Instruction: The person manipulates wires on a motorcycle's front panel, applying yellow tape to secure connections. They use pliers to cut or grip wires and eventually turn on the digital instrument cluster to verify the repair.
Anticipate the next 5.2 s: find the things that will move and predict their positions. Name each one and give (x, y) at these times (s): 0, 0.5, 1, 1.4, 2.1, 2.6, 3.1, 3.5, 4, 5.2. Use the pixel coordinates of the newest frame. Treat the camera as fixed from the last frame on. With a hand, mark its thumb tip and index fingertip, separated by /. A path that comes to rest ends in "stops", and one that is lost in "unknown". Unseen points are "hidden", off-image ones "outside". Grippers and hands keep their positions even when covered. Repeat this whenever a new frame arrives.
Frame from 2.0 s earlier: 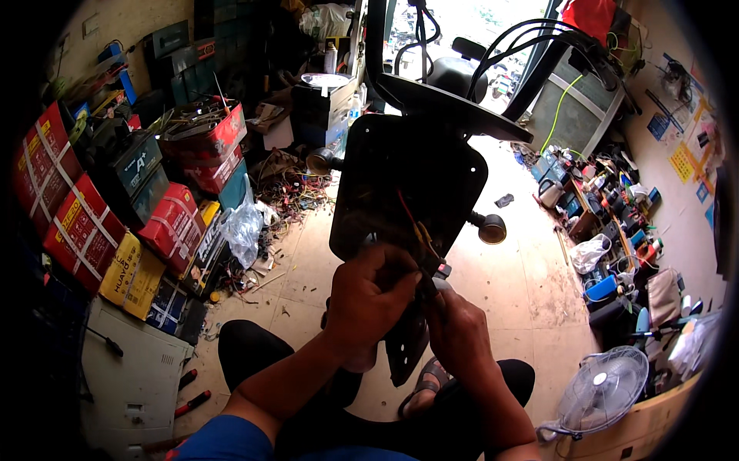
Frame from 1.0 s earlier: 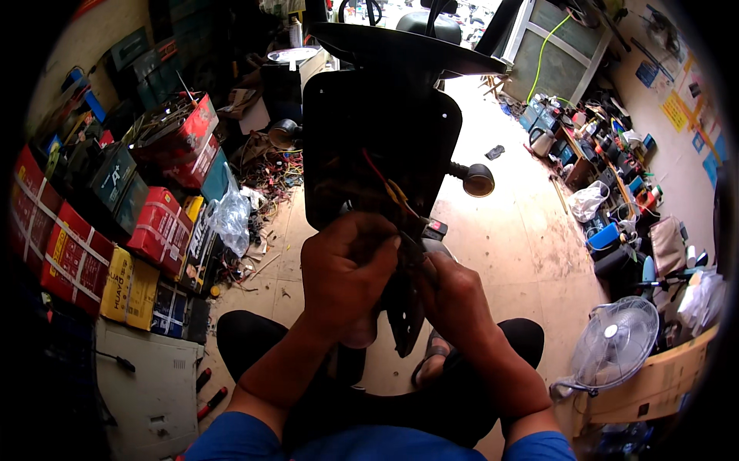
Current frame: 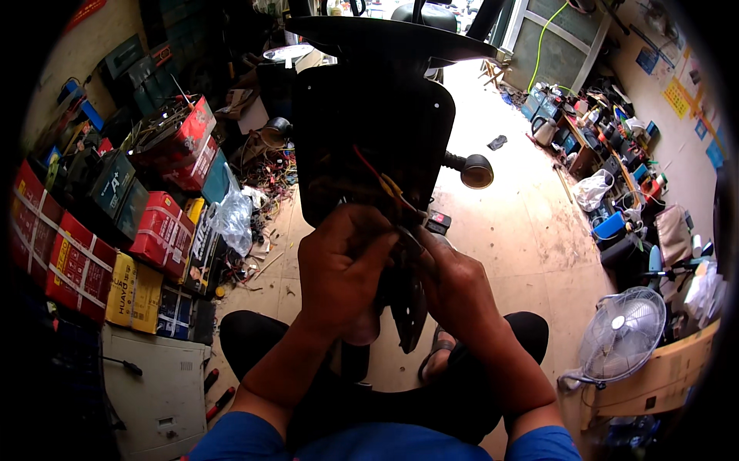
red-handled cutting pliers: (416, 248) (429, 240) (529, 223) (507, 226) (501, 238) (516, 230) (519, 234) (515, 227) (525, 221) (518, 218)
scooter handlebar and front panel assembly: (374, 129) (374, 129) (374, 129) (369, 131) (365, 138) (362, 138) (365, 144) (363, 160) stops
left hand: (391, 236)/(384, 223) (366, 227)/(362, 214) (258, 136)/(259, 121) (298, 64)/(314, 65) (303, 120)/(312, 108) (304, 112)/(314, 105) (298, 113)/(309, 102) (296, 129)/(309, 102) (276, 102)/(296, 89) (292, 101)/(314, 74)
right hand: (421, 263)/(419, 232) (428, 255)/(427, 240) (508, 221)/(494, 214) (488, 227)/(477, 218) (477, 245)/(483, 226) (491, 238)/(490, 222) (506, 228)/(489, 231) (499, 218)/(487, 217) (496, 221)/(496, 205) (490, 221)/(490, 204)

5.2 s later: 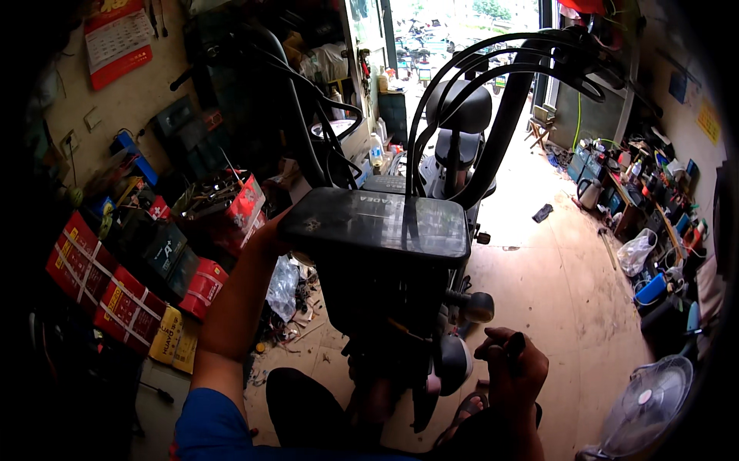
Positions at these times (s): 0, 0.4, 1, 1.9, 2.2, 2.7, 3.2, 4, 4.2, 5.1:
left hand: (317, 229)/(339, 197) (320, 245)/(327, 218) (332, 242)/(341, 220) (329, 244)/(336, 227) (326, 247)/(332, 228) (330, 238)/(331, 223) (330, 238)/(332, 227) (329, 240)/(331, 229) stops

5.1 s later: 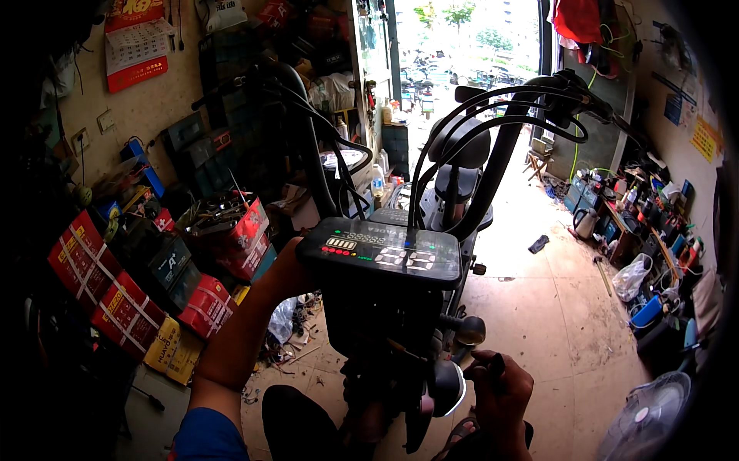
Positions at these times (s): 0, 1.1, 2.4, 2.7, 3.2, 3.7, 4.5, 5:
red-handled cutting pliers: (497, 366) (496, 368) (495, 370) (493, 374) (517, 356) (525, 351) (544, 388) (495, 443)
scooter handlebar and front panel assembly: (381, 310) (381, 310) (381, 310) (381, 310) (381, 310) (381, 310) (358, 277) (284, 241)
left hand: (337, 269)/(341, 256) (343, 267)/(344, 251) (324, 255)/(333, 248) (316, 251)/(322, 242) (299, 239)/(304, 228) (308, 241)/(314, 227) (270, 273)/(284, 270) (254, 326)/(256, 322)
right hand: (481, 367)/(479, 358) (480, 367)/(479, 358) (480, 368)/(478, 359) (470, 371)/(478, 356) (490, 361)/(490, 347) (496, 360)/(495, 346) (537, 387)/(530, 391) (484, 443)/(487, 445)

